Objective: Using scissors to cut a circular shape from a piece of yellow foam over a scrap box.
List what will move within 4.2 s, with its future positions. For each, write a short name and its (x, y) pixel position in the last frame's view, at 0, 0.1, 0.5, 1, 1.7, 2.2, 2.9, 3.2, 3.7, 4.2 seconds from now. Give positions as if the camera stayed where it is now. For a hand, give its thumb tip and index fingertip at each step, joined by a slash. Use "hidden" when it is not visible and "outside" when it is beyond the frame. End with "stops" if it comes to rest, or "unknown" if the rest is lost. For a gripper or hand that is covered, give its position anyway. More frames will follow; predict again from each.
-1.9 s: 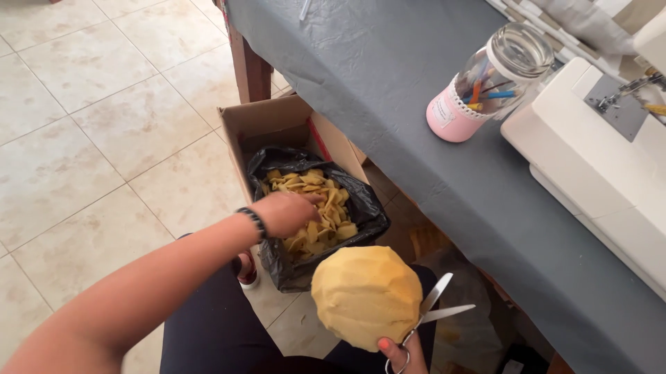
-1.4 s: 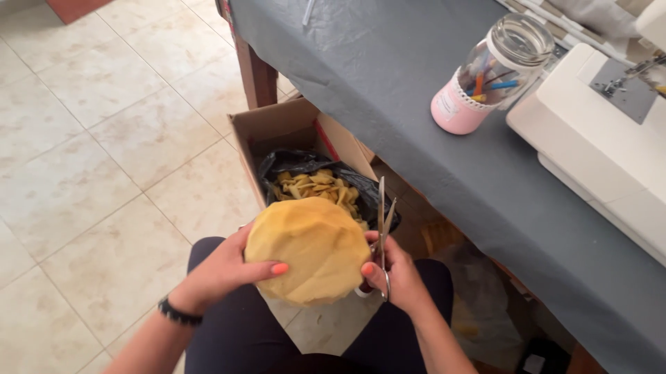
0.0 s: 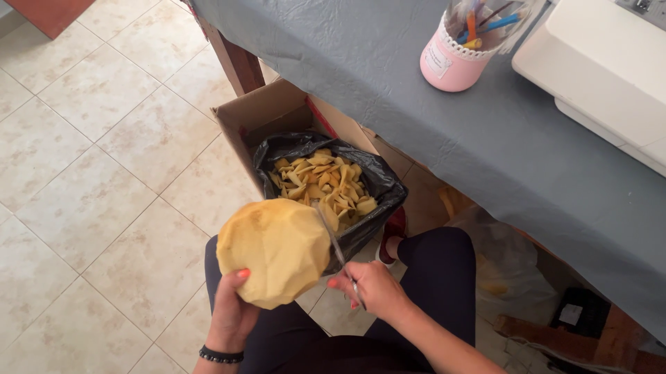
round yellow foam piece: (274, 252) (270, 252) (276, 266) (283, 259) (283, 258) (281, 251) (288, 260) (285, 257) (284, 257) (294, 264)
metal scissors: (339, 255) (342, 248) (347, 264) (343, 250) (350, 251) (343, 247) (352, 252) (347, 250) (358, 235) (349, 252)
left hand: (246, 271)/(256, 239) (244, 270)/(253, 240) (243, 277)/(256, 244) (251, 266)/(269, 246) (268, 275)/(252, 240) (265, 263)/(256, 234) (265, 274)/(260, 232) (260, 270)/(263, 239) (261, 271)/(260, 235) (267, 273)/(274, 241)
right hand: (334, 278)/(355, 295) (339, 274)/(355, 291) (342, 308)/(362, 274) (335, 282)/(363, 275) (339, 293)/(365, 256) (334, 276)/(372, 270) (348, 293)/(367, 257) (342, 279)/(372, 266) (351, 272)/(379, 259) (350, 290)/(377, 265)

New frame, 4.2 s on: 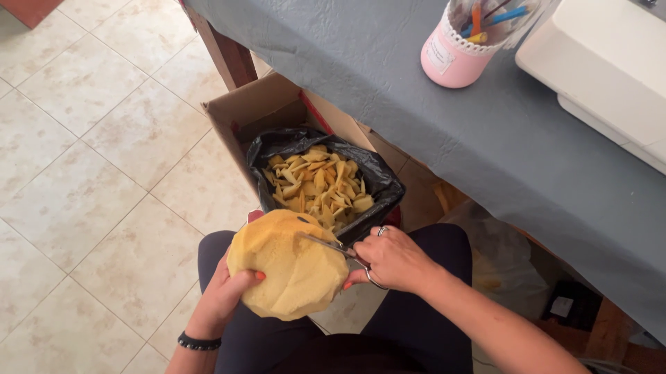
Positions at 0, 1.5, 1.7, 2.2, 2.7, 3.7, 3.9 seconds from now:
round yellow foam piece: (288, 264) (287, 279) (289, 278) (297, 265) (296, 262) (298, 272) (301, 270)
metal scissors: (344, 250) (342, 253) (368, 241) (359, 251) (362, 246) (358, 239) (359, 241)
left hand: (261, 273)/(267, 240) (275, 278)/(258, 226) (273, 276)/(268, 227) (284, 252)/(286, 219) (281, 240)/(286, 213) (293, 242)/(287, 210) (298, 239)/(291, 211)
right hand: (345, 289)/(372, 263) (334, 286)/(343, 259) (352, 285)/(372, 272) (353, 294)/(380, 262) (354, 274)/(380, 273) (354, 273)/(382, 254) (356, 272)/(381, 264)

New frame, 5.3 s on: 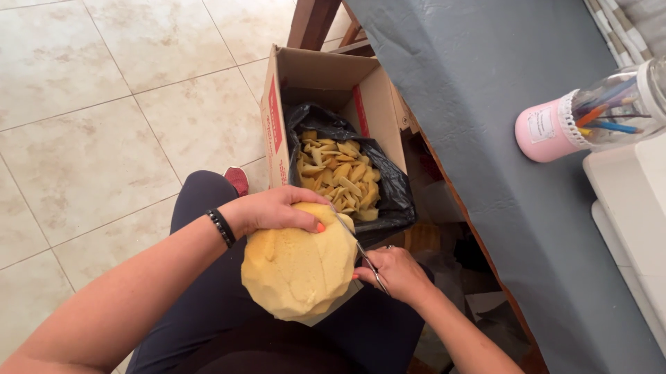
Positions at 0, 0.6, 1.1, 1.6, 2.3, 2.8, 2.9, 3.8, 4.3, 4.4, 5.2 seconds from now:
round yellow foam piece: (299, 261) (291, 250) (298, 249) (292, 238) (303, 250) (288, 247) (280, 249) (299, 233) (297, 237) (301, 245) (300, 224)
metal scissors: (359, 247) (377, 250) (352, 246) (364, 239) (348, 255) (338, 251) (340, 244) (330, 261) (335, 258) (339, 254) (366, 250)
left hand: (324, 235)/(333, 212) (303, 235)/(321, 201) (308, 229)/(324, 207) (306, 215)/(319, 188) (306, 235)/(324, 215) (295, 217)/(314, 206) (291, 219)/(312, 209) (290, 222)/(305, 193) (292, 219)/(313, 201) (298, 228)/(316, 211) (289, 204)/(293, 166)
right hand: (351, 272)/(373, 274) (368, 284)/(388, 273) (341, 271)/(366, 269) (348, 266)/(368, 279) (332, 291)/(363, 276) (325, 276)/(343, 288) (327, 273)/(342, 285) (310, 278)/(346, 282) (322, 287)/(343, 283) (328, 286)/(340, 280) (354, 276)/(348, 276)

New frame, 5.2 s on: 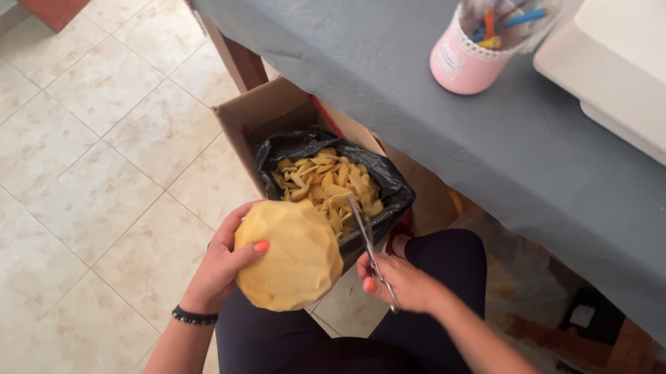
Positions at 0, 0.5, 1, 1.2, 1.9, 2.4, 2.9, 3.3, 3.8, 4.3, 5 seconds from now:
round yellow foam piece: (288, 255) (300, 244) (330, 256) (327, 265) (290, 260) (279, 259) (275, 254) (270, 252) (286, 263) (281, 263) (292, 277)
metal scissors: (369, 248) (391, 250) (398, 247) (397, 248) (413, 240) (363, 259) (360, 250) (365, 243) (362, 245) (369, 239) (362, 254)
left hand: (264, 244)/(264, 205) (289, 287)/(281, 276) (295, 302)/(315, 283) (274, 308)/(249, 242) (269, 286)/(272, 246) (271, 289)/(261, 242) (267, 278)/(261, 241) (264, 279)/(248, 240) (277, 291)/(263, 247) (277, 286)/(259, 247) (278, 295)/(276, 263)
right hand: (361, 281)/(365, 278) (385, 282)/(353, 264) (365, 273)/(391, 291) (365, 282)/(352, 265) (385, 263)/(387, 267) (347, 296)/(377, 277) (348, 276)/(371, 279) (357, 270)/(375, 278) (356, 278)/(382, 262) (359, 268)/(379, 264) (359, 283)/(383, 275)

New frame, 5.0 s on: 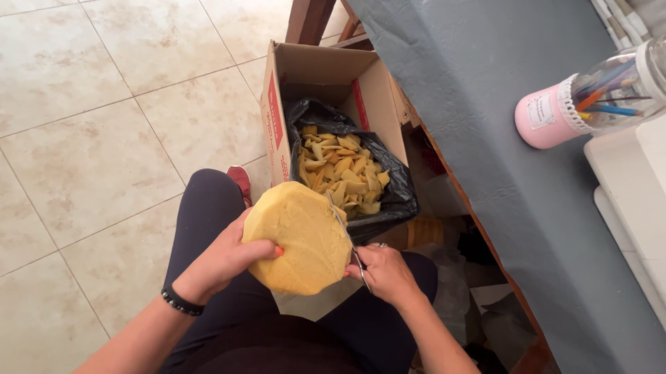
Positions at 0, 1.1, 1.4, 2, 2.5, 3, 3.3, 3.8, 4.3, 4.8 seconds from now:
round yellow foam piece: (298, 238) (290, 233) (294, 224) (285, 241) (297, 229) (294, 228) (303, 244) (303, 226) (302, 218) (310, 193)
metal scissors: (351, 244) (349, 253) (348, 255) (348, 257) (347, 245) (364, 240) (362, 241) (347, 253) (341, 244) (356, 222)
left hand: (283, 249)/(282, 219) (264, 245)/(274, 213) (269, 234)/(281, 207) (254, 244)/(271, 209) (271, 232)/(285, 203) (270, 246)/(271, 178) (291, 273)/(283, 172) (303, 243)/(309, 189) (313, 226)/(315, 177) (312, 204)/(306, 168)
right hand: (340, 269)/(360, 270) (335, 280)/(363, 272) (335, 269)/(341, 281) (332, 299)/(354, 272) (333, 262)/(353, 275) (347, 271)/(330, 247) (333, 264)/(337, 249) (336, 295)/(356, 265) (325, 261)/(347, 265) (362, 240)/(359, 239)

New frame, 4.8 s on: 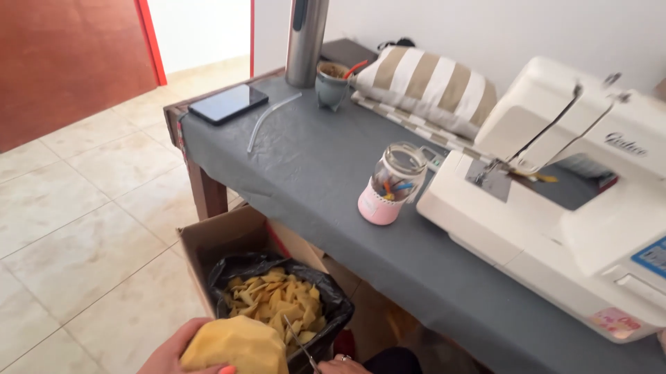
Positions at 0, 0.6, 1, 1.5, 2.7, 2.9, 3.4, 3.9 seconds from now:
round yellow foam piece: (235, 351) outside outside outside outside outside outside outside
metal scissors: (306, 353) outside (312, 372) (326, 356) (332, 352) (328, 362) (324, 360) (318, 361)
left hand: (237, 363)/(227, 328) outside/(226, 350) outside/(240, 358) outside/(238, 350) outside/(238, 356) outside/(249, 359) outside/(257, 357) outside/(264, 353)
right hand: (317, 370)/(317, 369) outside outside outside outside outside/(349, 371) outside outside/(342, 366)

